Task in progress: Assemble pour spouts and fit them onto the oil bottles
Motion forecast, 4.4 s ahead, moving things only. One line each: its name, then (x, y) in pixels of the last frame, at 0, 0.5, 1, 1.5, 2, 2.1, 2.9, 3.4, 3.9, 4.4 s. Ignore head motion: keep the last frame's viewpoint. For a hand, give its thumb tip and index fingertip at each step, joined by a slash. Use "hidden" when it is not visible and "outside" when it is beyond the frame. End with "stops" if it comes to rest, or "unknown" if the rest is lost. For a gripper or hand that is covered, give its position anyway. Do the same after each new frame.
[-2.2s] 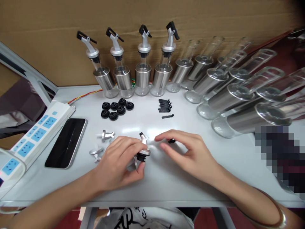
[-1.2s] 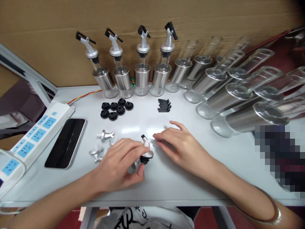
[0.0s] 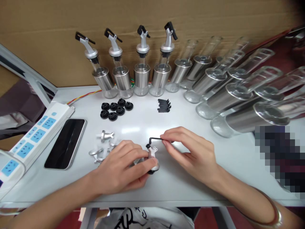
black spout lever: (156, 139) (155, 141) (155, 143) (153, 141) (155, 141) (154, 142) (151, 143) stops
left hand: (145, 166)/(155, 163) (148, 163)/(155, 162) (146, 163)/(155, 161) (146, 164)/(154, 160) (143, 161)/(151, 157) (143, 162)/(151, 158) (141, 162)/(149, 159) (142, 164)/(149, 159) (142, 163)/(148, 158) (141, 161)/(149, 155)
right hand: (166, 140)/(162, 143) (164, 144)/(160, 149) (164, 148)/(159, 151) (162, 149)/(160, 153) (162, 149)/(161, 153) (162, 149)/(162, 153) (154, 166)/(154, 151) (156, 165)/(154, 152) (154, 164)/(153, 152) (154, 163)/(160, 157)

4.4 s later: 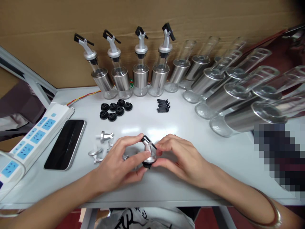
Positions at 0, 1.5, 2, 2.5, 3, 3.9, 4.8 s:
silver pour spout with black stopper: (150, 155) (150, 154) (150, 155) (151, 158) (150, 158) (151, 169) (159, 160)
black spout lever: (150, 142) (151, 142) (151, 142) (150, 143) (148, 147) (143, 153) (150, 152)
left hand: (140, 161)/(148, 155) (142, 160)/(147, 155) (143, 161)/(148, 156) (143, 165)/(148, 158) (144, 164)/(148, 156) (136, 158)/(143, 150) (145, 161)/(145, 151)
right hand: (152, 163)/(159, 157) (154, 160)/(147, 139) (156, 161)/(149, 144) (158, 165)/(152, 156) (158, 160)/(153, 160) (162, 167)/(152, 157) (155, 167)/(149, 153)

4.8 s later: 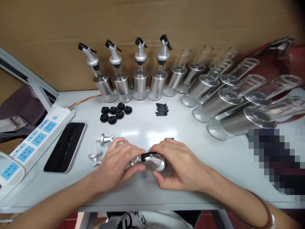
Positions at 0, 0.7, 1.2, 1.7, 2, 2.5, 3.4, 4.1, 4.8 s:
silver pour spout with black stopper: (157, 162) (183, 113) (203, 28) (227, 23) hidden hidden hidden hidden hidden
black spout lever: (149, 155) (186, 97) (212, 12) (250, 0) hidden hidden hidden hidden hidden
glass oil bottle with steel sleeve: (175, 78) (175, 78) (175, 78) (181, 69) (175, 114) (156, 181) (159, 181) stops
left hand: (144, 163)/(144, 154) (148, 191)/(154, 188) unknown
right hand: (154, 169)/(148, 156) (167, 126)/(166, 111) (181, 56)/(189, 25) (191, 48)/(215, 17) unknown

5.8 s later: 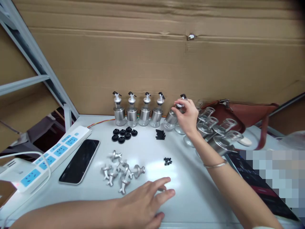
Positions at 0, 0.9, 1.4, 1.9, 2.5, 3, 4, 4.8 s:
black round rubber stopper: (122, 139) (122, 139) (122, 139) (132, 160) (161, 217) (158, 215) (152, 181) (133, 145)
left hand: (160, 216)/(174, 192) (164, 220)/(174, 204) (118, 137)/(124, 137) unknown
right hand: (173, 107)/(174, 104) (175, 115)/(174, 107) (178, 137)/(169, 136) (179, 139)/(169, 139) (174, 146)/(167, 146) (175, 155)/(172, 159) (156, 191)/(152, 171) (160, 167)/(156, 159)

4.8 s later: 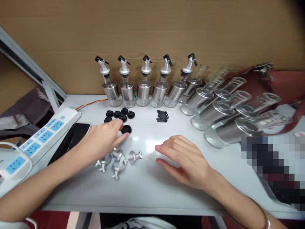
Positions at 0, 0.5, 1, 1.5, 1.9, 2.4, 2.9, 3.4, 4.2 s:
black round rubber stopper: (126, 130) (117, 121) stops
silver spout body: (134, 156) (134, 156) (136, 156) (147, 167) (154, 172) (161, 184) (157, 169) (157, 170) (156, 167)
small black nozzle tip: hidden hidden hidden hidden hidden hidden (170, 142) (169, 139) (160, 156)
left hand: (127, 135)/(121, 136) (115, 124)/(115, 122) (135, 154)/(137, 157) (143, 158)/(146, 160) (152, 188)/(157, 173) (160, 192)/(163, 192) (152, 179)/(161, 174) stops
right hand: (158, 160)/(153, 151) (161, 156)/(152, 150) (164, 154)/(154, 152) (160, 163)/(154, 161) (160, 160)/(157, 162) (177, 138)/(175, 141) (176, 141)/(173, 148) (173, 138)/(169, 141) (158, 159)/(161, 156)

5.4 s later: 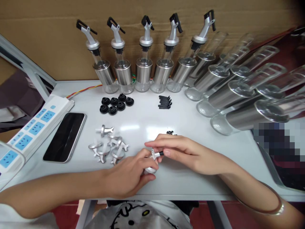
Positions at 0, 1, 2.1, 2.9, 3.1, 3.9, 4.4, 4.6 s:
silver spout body: (153, 161) (155, 167) (153, 161) (153, 165) (154, 168) (151, 180) stops
small black nozzle tip: (162, 153) (163, 160) (159, 149) (158, 153) hidden hidden hidden hidden
left hand: (153, 173)/(157, 172) (157, 181)/(156, 176) (152, 175)/(159, 168) (150, 185)/(159, 172) (152, 189)/(158, 176) (157, 201)/(156, 184) (158, 204)/(156, 183) (157, 200)/(155, 185)
right hand: (161, 151)/(144, 147) (162, 156)/(152, 162) (158, 145)/(154, 148) (158, 154)/(157, 162) (159, 156)/(162, 166) (151, 173)/(161, 170) (154, 173)/(161, 173) (153, 172)/(160, 173)

